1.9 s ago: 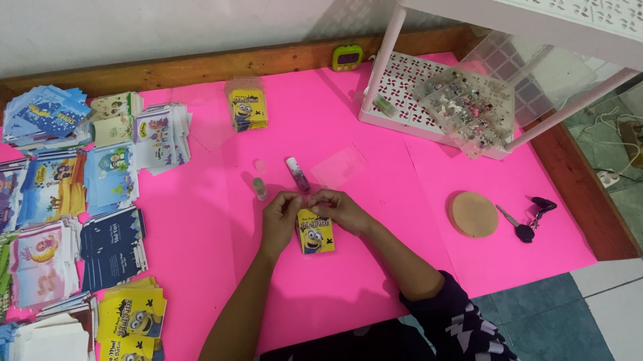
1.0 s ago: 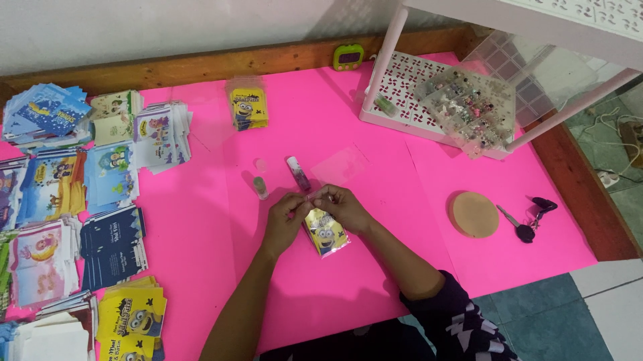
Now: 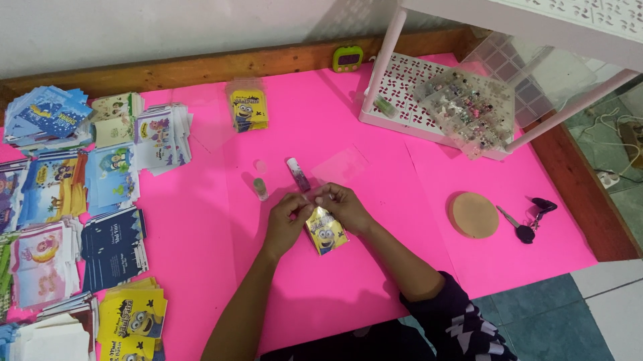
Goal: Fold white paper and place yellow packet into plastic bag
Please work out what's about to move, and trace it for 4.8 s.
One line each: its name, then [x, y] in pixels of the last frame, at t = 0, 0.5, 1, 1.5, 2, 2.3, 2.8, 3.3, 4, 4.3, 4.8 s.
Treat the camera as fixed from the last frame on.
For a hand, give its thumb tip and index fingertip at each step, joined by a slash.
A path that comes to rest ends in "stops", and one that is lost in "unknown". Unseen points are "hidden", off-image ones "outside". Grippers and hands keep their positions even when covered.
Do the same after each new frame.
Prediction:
yellow Minion packet in clear bag: [325, 230] [318, 219] [317, 196] [314, 193] [298, 128] [263, 105] [250, 109] stops
left hand: [312, 207]/[312, 207] [303, 201]/[302, 189] [302, 202]/[293, 181] [301, 198]/[303, 190] [303, 201]/[306, 194] [305, 203]/[309, 197] [306, 206]/[309, 201] [312, 210]/[314, 209] [328, 221]/[328, 218] stops
right hand: [313, 198]/[311, 192] [330, 216]/[325, 209] [330, 199]/[329, 191] [329, 195]/[328, 191] [312, 138]/[311, 138] [278, 111]/[278, 106] [266, 108]/[266, 102] [276, 111]/[278, 102] [218, 285]/[225, 281] [196, 313]/[162, 310] [172, 315]/[169, 322]

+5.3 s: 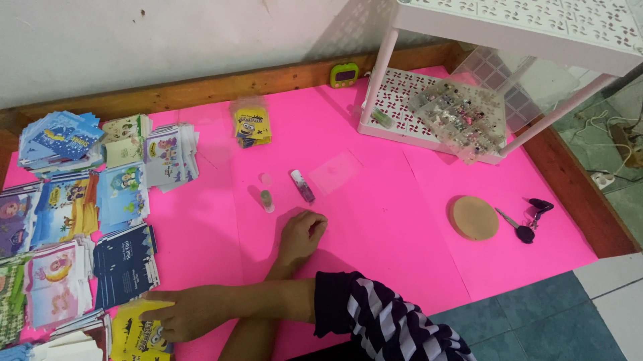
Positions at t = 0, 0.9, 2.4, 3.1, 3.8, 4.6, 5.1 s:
yellow Minion envelope paper with white back: [140, 335] [258, 237] [316, 190] [325, 201] [321, 206] [316, 205] [315, 205]
green and white glue stick: [267, 201] [267, 201] [260, 196] [261, 193] [267, 197] [286, 213] [297, 219]
left hand: [323, 224]/[325, 225] [286, 226]/[291, 227] [268, 202]/[255, 203] [261, 202]/[256, 190] [254, 198]/[249, 191] [295, 214]/[295, 209] [304, 221]/[303, 215]
right hand: [170, 325]/[168, 329] [276, 230]/[275, 227] [331, 201]/[352, 172] [333, 211]/[349, 169] [315, 215]/[315, 198] [309, 215]/[310, 195] [307, 216]/[310, 195]

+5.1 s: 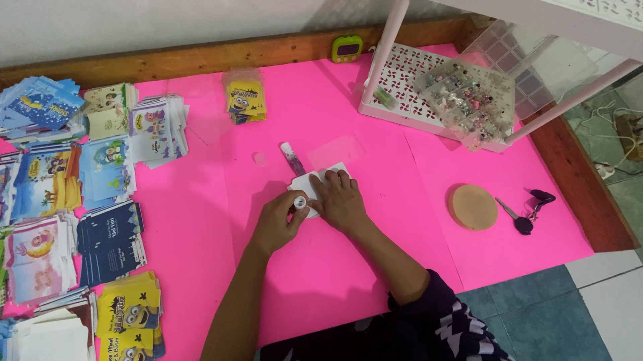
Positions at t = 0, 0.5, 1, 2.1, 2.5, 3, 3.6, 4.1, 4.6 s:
green and white glue stick: [299, 204] [297, 198] [292, 188] [315, 201] [327, 204] [320, 208] [302, 218] [236, 177] [251, 178]
left hand: [307, 207]/[306, 201] [304, 201]/[301, 191] [299, 190]/[294, 180] [324, 206]/[323, 197] [334, 209]/[334, 200] [324, 213]/[324, 204] [303, 224]/[305, 217] [243, 180]/[217, 164] [258, 186]/[238, 161]
right hand: [310, 201]/[313, 179] [314, 213]/[315, 186] [313, 215]/[314, 187] [336, 199]/[326, 178] [337, 201]/[325, 179] [340, 198]/[329, 177] [342, 198]/[332, 178] [335, 205]/[329, 178] [336, 218]/[327, 181]

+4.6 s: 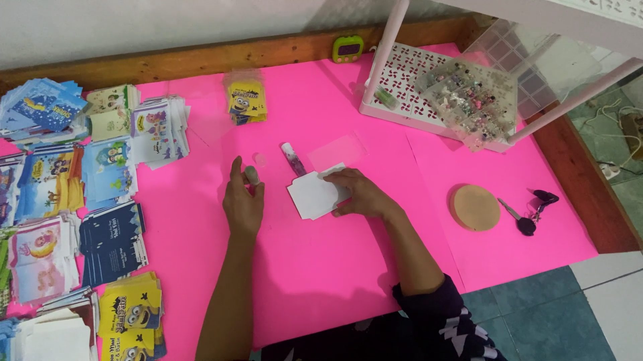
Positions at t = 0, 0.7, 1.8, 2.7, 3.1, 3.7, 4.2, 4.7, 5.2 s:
yellow Minion envelope paper with white back: [318, 192] [321, 192] [323, 191] [322, 188] [322, 188] [322, 188] [322, 189] [326, 192] [331, 195]
left hand: [258, 185]/[237, 160] [282, 199]/[283, 192] [310, 205]/[309, 194] [321, 202]/[310, 190] [325, 205]/[308, 188] [319, 209]/[307, 192] [316, 208]/[303, 190] [307, 207]/[307, 188] [309, 208]/[316, 204]
right hand: [336, 217]/[326, 180] [333, 215]/[326, 181] [332, 218]/[325, 183] [335, 204]/[327, 180] [334, 203]/[326, 180] [335, 203]/[325, 189] [334, 204]/[326, 193] [340, 187]/[333, 173] [340, 190]/[335, 176]

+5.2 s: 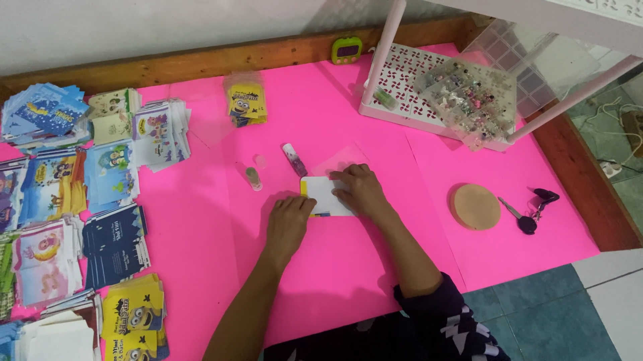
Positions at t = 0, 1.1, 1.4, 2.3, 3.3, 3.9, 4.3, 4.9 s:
yellow Minion envelope paper with white back: [329, 196] [316, 199] [316, 200] [301, 201] [309, 195] [314, 198] stops
clear plastic bag: [340, 162] [340, 162] [340, 162] [334, 172] [334, 157] [331, 192] [326, 196] [336, 211]
left hand: [306, 209]/[314, 204] [300, 207]/[306, 200] [313, 211]/[309, 198] [300, 201]/[284, 177] [302, 202]/[307, 205] [294, 195]/[311, 197] [310, 204]/[311, 206] [311, 203]/[311, 206]
right hand: [337, 191]/[333, 176] [329, 187]/[324, 172] [329, 189]/[327, 174] [332, 182]/[336, 160] [354, 167]/[347, 158] [337, 187]/[344, 154] [329, 199]/[339, 150] [329, 185]/[326, 183]

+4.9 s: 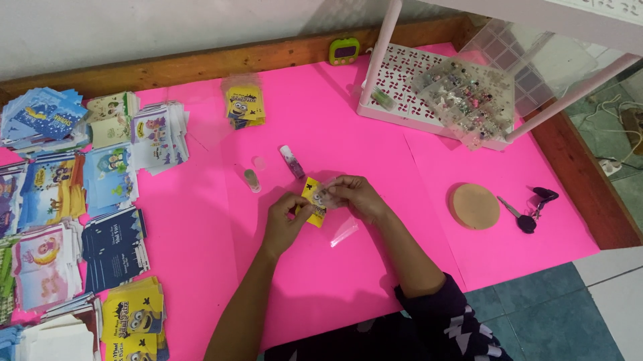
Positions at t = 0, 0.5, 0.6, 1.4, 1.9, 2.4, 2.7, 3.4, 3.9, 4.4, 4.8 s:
clear plastic bag: [335, 214] [339, 213] [339, 214] [333, 223] [330, 221] [333, 224] [328, 226] [348, 217] [340, 214] stops
left hand: [310, 205]/[310, 208] [306, 203]/[301, 204] [304, 203]/[300, 202] [308, 202]/[309, 202] [309, 205]/[309, 203] [307, 204]/[309, 201] [309, 207]/[312, 205] [294, 198]/[289, 180] stops
right hand: [328, 187]/[325, 185] [331, 193]/[328, 183] [332, 193]/[327, 182] [317, 207]/[321, 197] [331, 183]/[319, 204] [323, 216]/[316, 210] [324, 211]/[316, 212] [342, 207]/[335, 191] [337, 206]/[334, 202] [334, 213]/[330, 199] [332, 207]/[328, 193]

